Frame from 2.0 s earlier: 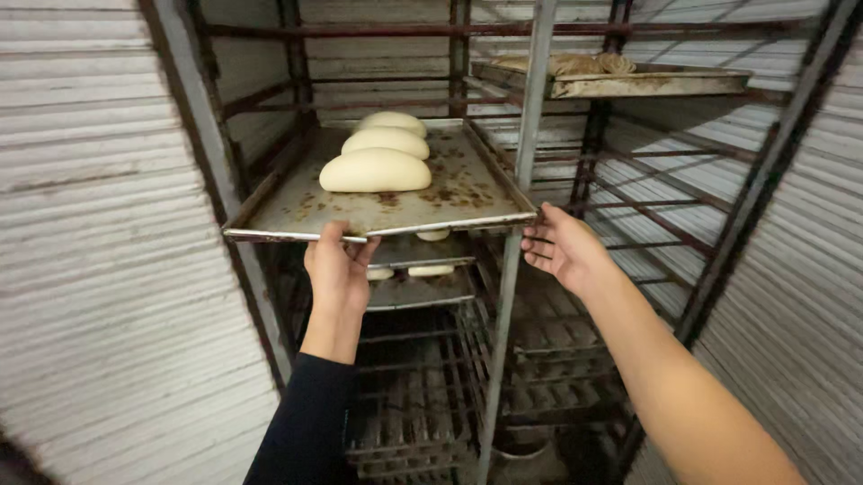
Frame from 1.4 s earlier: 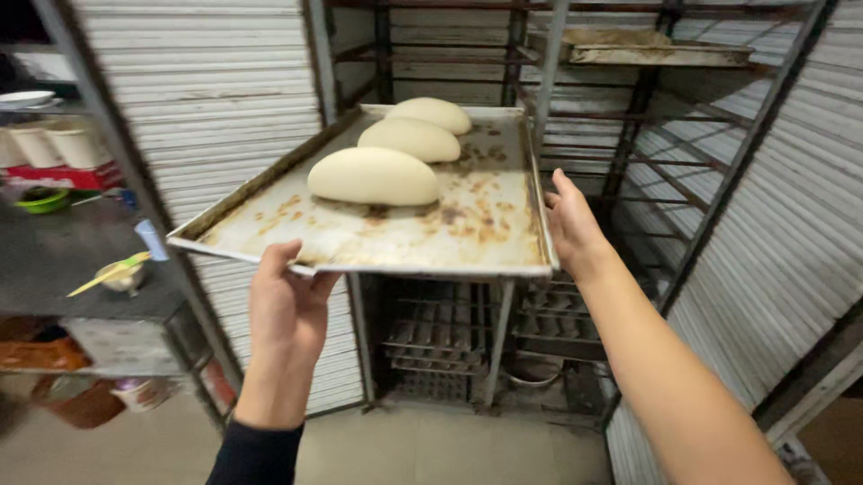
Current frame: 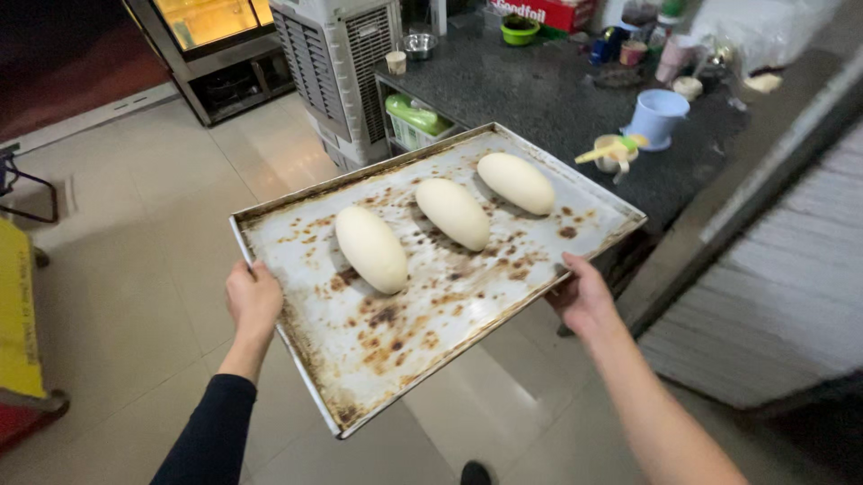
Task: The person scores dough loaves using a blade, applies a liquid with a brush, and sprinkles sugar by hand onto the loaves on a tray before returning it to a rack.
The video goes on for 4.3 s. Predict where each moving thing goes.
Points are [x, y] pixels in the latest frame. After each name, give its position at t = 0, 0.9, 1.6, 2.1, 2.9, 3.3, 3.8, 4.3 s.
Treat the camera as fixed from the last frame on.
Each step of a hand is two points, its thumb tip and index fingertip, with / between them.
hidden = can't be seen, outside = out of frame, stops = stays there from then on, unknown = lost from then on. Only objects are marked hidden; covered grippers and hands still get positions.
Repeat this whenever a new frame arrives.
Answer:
metal baking tray with three dough loaves: [429, 256] [388, 174] [476, 146] [494, 140] stops
small razor blade: hidden hidden [371, 116] [371, 116] [371, 116] [371, 116] [363, 115] [413, 79]
left hand: [258, 261]/[259, 269] [286, 114]/[286, 117] [415, 72]/[417, 75] [449, 91]/[451, 93] [416, 50]/[408, 62] [348, 87]/[345, 92] [361, 105]/[361, 114] [422, 64]/[422, 70]
right hand: [565, 252]/[552, 251] [485, 220]/[474, 233] [528, 204]/[517, 214] [540, 149]/[528, 167] [501, 65]/[496, 74] [456, 55]/[453, 64] [442, 64]/[437, 72] [445, 55]/[443, 65]

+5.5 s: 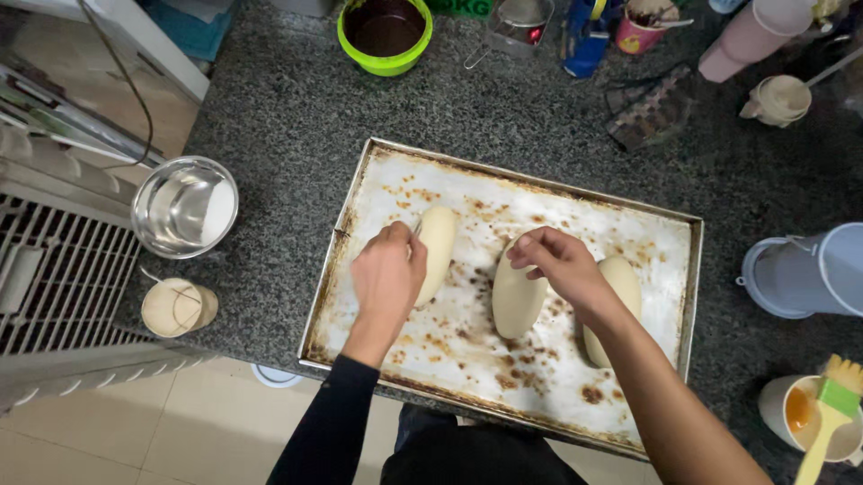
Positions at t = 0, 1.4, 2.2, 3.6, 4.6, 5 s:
small razor blade: [417, 229] [414, 297] hidden hidden [549, 314] [546, 325]
left hand: [414, 235]/[405, 242] [410, 307]/[403, 315] [430, 234]/[422, 232] [555, 278]/[542, 277] [556, 328]/[546, 332] [559, 277]/[549, 276]
right hand: [525, 240]/[517, 249] [507, 243]/[499, 254] [519, 244]/[509, 256] [629, 286]/[616, 297] [637, 289]/[622, 303] [642, 296]/[625, 308]

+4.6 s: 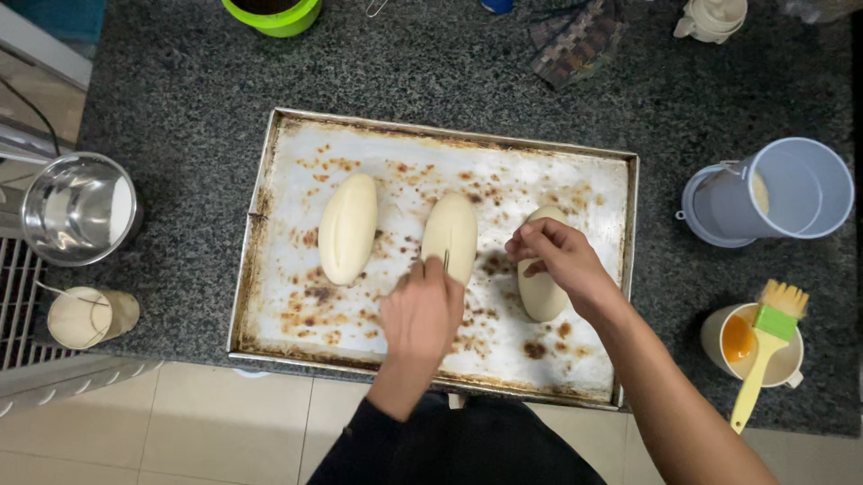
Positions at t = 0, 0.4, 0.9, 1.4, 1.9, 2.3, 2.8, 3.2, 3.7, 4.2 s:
small razor blade: [446, 261] [445, 273] [443, 287] [441, 301] [462, 286] [496, 294] [602, 303] [583, 252] hidden hidden
left hand: [445, 274]/[436, 280] [449, 223]/[440, 223] [453, 222]/[443, 221] [446, 317]/[434, 323] [453, 305]/[450, 312] [488, 308]/[484, 316] [605, 314]/[598, 322] [589, 258]/[578, 264] [588, 224]/[578, 224] [581, 286]/[573, 285]
right hand: [526, 226]/[517, 242] [532, 231]/[521, 246] [533, 230]/[521, 246] [525, 237]/[514, 251] [477, 292]/[470, 291] [510, 298]/[509, 307] [620, 301]/[607, 303] [663, 255]/[645, 265] stops

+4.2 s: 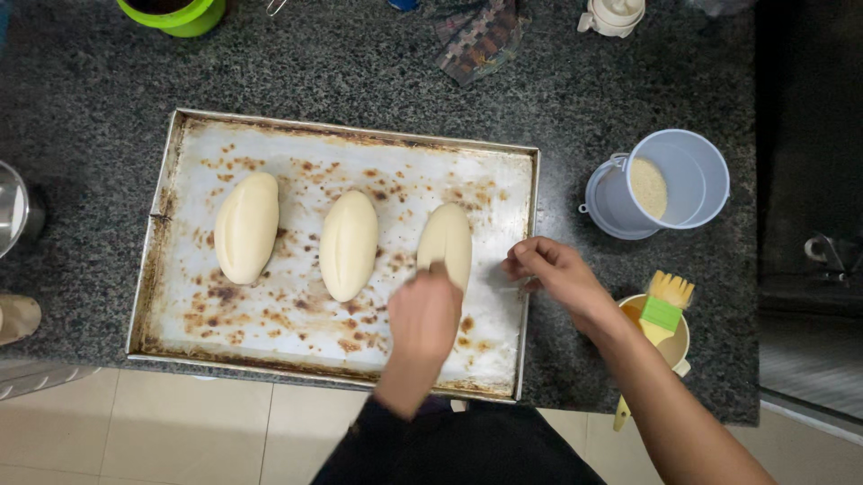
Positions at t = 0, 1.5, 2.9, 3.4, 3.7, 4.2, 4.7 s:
small razor blade: hidden [435, 315] [40, 340] stops
yellow and green pastry brush: [658, 326] [658, 326] [658, 326] [658, 326] [658, 326] [618, 315] [626, 234]
cream cup of egg wash: [655, 335] [655, 335] [655, 335] [655, 335] [655, 335] [642, 317] [631, 307]
left hand: [443, 282]/[437, 281] [439, 335]/[429, 338] [26, 358]/[53, 359] [125, 284]/[125, 250] [435, 315]/[451, 287] [645, 346]/[644, 343] [715, 308]/[710, 285]
right hand: [520, 248]/[510, 260] [508, 252]/[498, 263] [124, 269]/[136, 277] [292, 250]/[299, 265] [608, 321]/[601, 321] [658, 342]/[653, 333] [658, 336]/[630, 341]

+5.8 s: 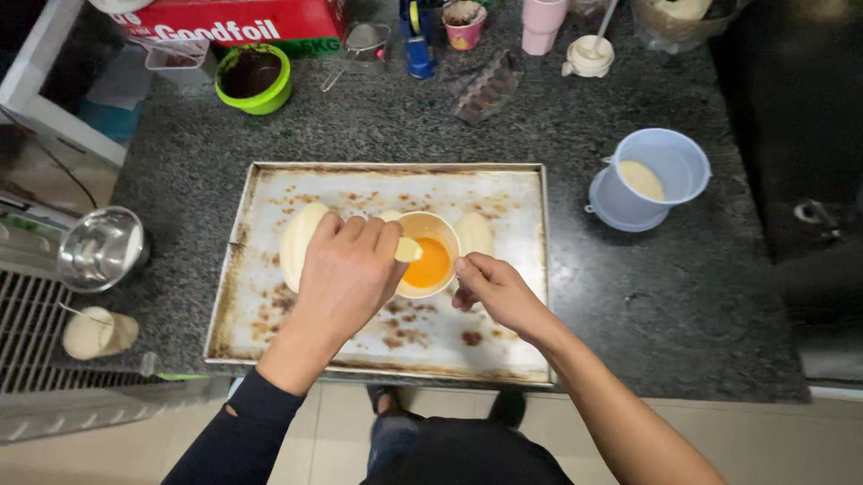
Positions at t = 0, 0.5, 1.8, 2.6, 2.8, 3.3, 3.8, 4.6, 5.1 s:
yellow and green pastry brush: [405, 251] [295, 194] [317, 226] [339, 252] [287, 353] [293, 335] [290, 297] [299, 301] [288, 359]
cream cup of egg wash: [423, 255] [405, 242] [409, 253] [412, 250] [412, 251] [408, 251] [383, 253] [382, 252] [394, 262]
left hand: [401, 264]/[396, 238] [282, 201]/[279, 199] [289, 229]/[303, 222] [310, 233]/[308, 232] [265, 350]/[260, 347] [274, 334]/[270, 333] [272, 293]/[278, 289] [264, 292]/[275, 285] [272, 355]/[268, 351]
right hand: [462, 261]/[458, 288] [421, 254]/[411, 271] [418, 273]/[402, 287] [420, 270]/[404, 284] [422, 272]/[408, 288] [419, 270]/[407, 287] [394, 269]/[382, 284] [388, 269]/[375, 278] [408, 278]/[399, 295]

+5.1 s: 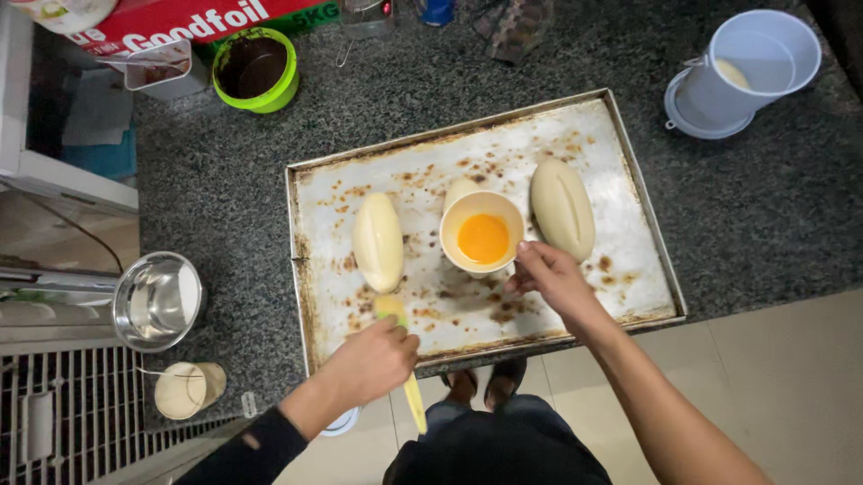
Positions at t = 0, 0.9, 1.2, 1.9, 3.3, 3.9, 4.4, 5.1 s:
yellow and green pastry brush: [403, 358] [364, 224] [328, 231] [305, 217] [326, 336] [324, 334] [322, 332] [376, 357]
cream cup of egg wash: [483, 233] [408, 253] [369, 234] [433, 208] [421, 217] [427, 219] [445, 220] [485, 220]
left hand: [398, 359]/[393, 356] [379, 238]/[364, 243] [325, 238]/[313, 218] [310, 226]/[317, 207] [331, 336]/[340, 333] [302, 287]/[308, 279] [327, 324]/[332, 319] [372, 347]/[368, 343]
right hand: [523, 245]/[512, 265] [452, 253]/[449, 281] [411, 235]/[412, 263] [466, 228]/[452, 248] [452, 238]/[439, 262] [458, 239]/[446, 267] [478, 245]/[460, 263] [521, 244]/[501, 261]

